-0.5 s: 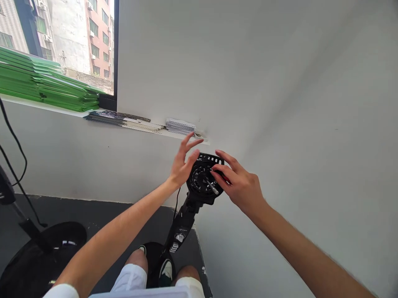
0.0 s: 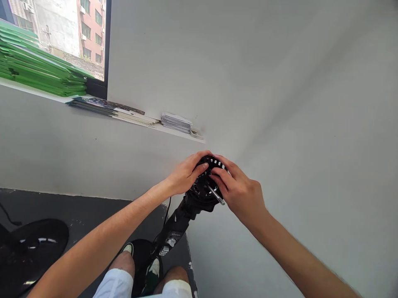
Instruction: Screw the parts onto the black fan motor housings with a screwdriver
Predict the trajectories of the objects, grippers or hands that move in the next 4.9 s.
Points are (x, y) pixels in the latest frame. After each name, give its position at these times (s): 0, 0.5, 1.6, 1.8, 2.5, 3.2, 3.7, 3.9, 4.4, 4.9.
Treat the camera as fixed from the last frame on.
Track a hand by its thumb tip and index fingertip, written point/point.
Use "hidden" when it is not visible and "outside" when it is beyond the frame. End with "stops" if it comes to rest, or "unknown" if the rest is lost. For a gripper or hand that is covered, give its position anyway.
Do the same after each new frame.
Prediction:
red-handled screwdriver: hidden (227, 178) (231, 181) (236, 180) (288, 209) (271, 206) (276, 205) (283, 204) (277, 208) (272, 195)
left hand: (207, 164)/(214, 155) (207, 166)/(215, 156) (214, 173)/(211, 162) (213, 173)/(212, 162) (214, 173)/(214, 164) (213, 173)/(214, 163) (213, 172)/(215, 163) (213, 172)/(215, 162) (213, 166)/(216, 164) (211, 164)/(215, 163)
right hand: (216, 172)/(213, 171) (214, 171)/(212, 171) (212, 174)/(214, 156) (224, 173)/(222, 159) (297, 212)/(289, 214) (275, 215)/(278, 212) (288, 216)/(284, 210) (286, 208)/(293, 214) (281, 214)/(277, 213) (278, 197)/(272, 196)

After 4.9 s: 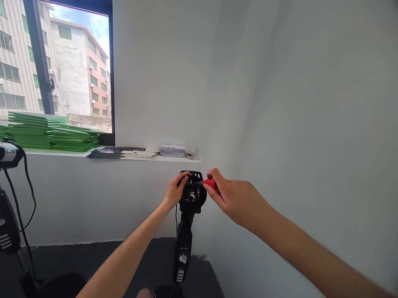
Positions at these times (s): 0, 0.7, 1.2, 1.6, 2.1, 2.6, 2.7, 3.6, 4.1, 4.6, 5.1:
red-handled screwdriver: (208, 183) (207, 177) (203, 183) (198, 181) (204, 177) (203, 177) (202, 177) (204, 180) (201, 179) (206, 181) (201, 179)
left hand: (187, 176)/(192, 175) (192, 173)/(194, 176) (187, 176)/(188, 169) (183, 176)/(183, 169) (183, 176)/(183, 170) (183, 177)/(183, 170) (183, 176)/(183, 170) (184, 177)/(184, 170) (185, 182)/(188, 181) stops
right hand: (209, 182)/(211, 184) (205, 179)/(206, 178) (204, 185)/(201, 176) (194, 181)/(200, 170) (197, 176)/(209, 174) (199, 182)/(198, 171) (199, 181)/(199, 172) (199, 177)/(208, 175) (200, 181)/(203, 172) (200, 180)/(209, 178) (201, 182)/(206, 175)

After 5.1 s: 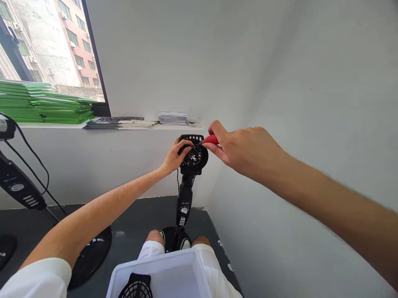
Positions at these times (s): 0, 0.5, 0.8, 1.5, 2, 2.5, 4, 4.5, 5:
left hand: (191, 147)/(193, 146) (191, 147)/(194, 146) (190, 148)/(193, 146) (191, 148)/(192, 148) (191, 149)/(193, 148) (190, 148)/(191, 145) (191, 149)/(193, 146) (193, 141)/(193, 135) (197, 139)/(196, 136)
right hand: (209, 143)/(214, 136) (206, 140)/(219, 141) (207, 139)/(214, 134) (208, 141)/(211, 135) (207, 144)/(218, 142) (209, 144)/(212, 138) (207, 140)/(219, 143) (211, 143)/(212, 136) (208, 143)/(212, 138)

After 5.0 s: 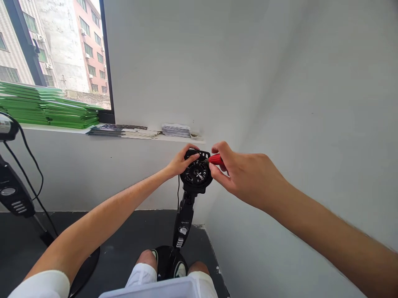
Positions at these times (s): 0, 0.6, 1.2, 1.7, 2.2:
red-handled screwdriver: (215, 160) (214, 163) (216, 166) (221, 167) (208, 281)
left hand: (199, 154)/(198, 151) (198, 154)/(198, 151) (198, 154)/(197, 151) (196, 151)/(196, 148) (135, 291)/(138, 290)
right hand: (213, 162)/(216, 157) (212, 165)/(218, 163) (219, 168)/(220, 168) (218, 171)/(222, 165) (208, 285)/(212, 275)

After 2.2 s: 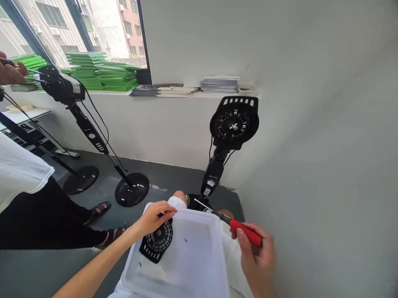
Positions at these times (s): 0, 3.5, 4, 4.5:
red-handled screwdriver: (236, 226) hidden hidden (322, 149)
black pedestal fan with motor housing: (234, 123) (234, 123) (245, 126) (243, 126)
left hand: (172, 211)/(175, 212) (227, 128)/(233, 126) (230, 127)/(230, 124) (229, 127)/(230, 128)

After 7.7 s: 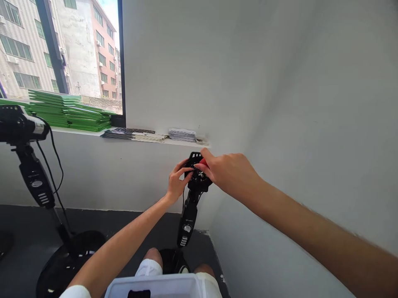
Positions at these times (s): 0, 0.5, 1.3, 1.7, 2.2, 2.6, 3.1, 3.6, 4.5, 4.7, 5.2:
right hand: (200, 163)/(207, 163) (201, 165)/(206, 163) (202, 169)/(201, 162) (201, 164)/(205, 161) (200, 164)/(207, 164) (202, 165)/(206, 160) (198, 168)/(204, 166) (196, 167)/(198, 161) (195, 165)/(197, 160) (195, 159)/(202, 159) (197, 165)/(202, 161)

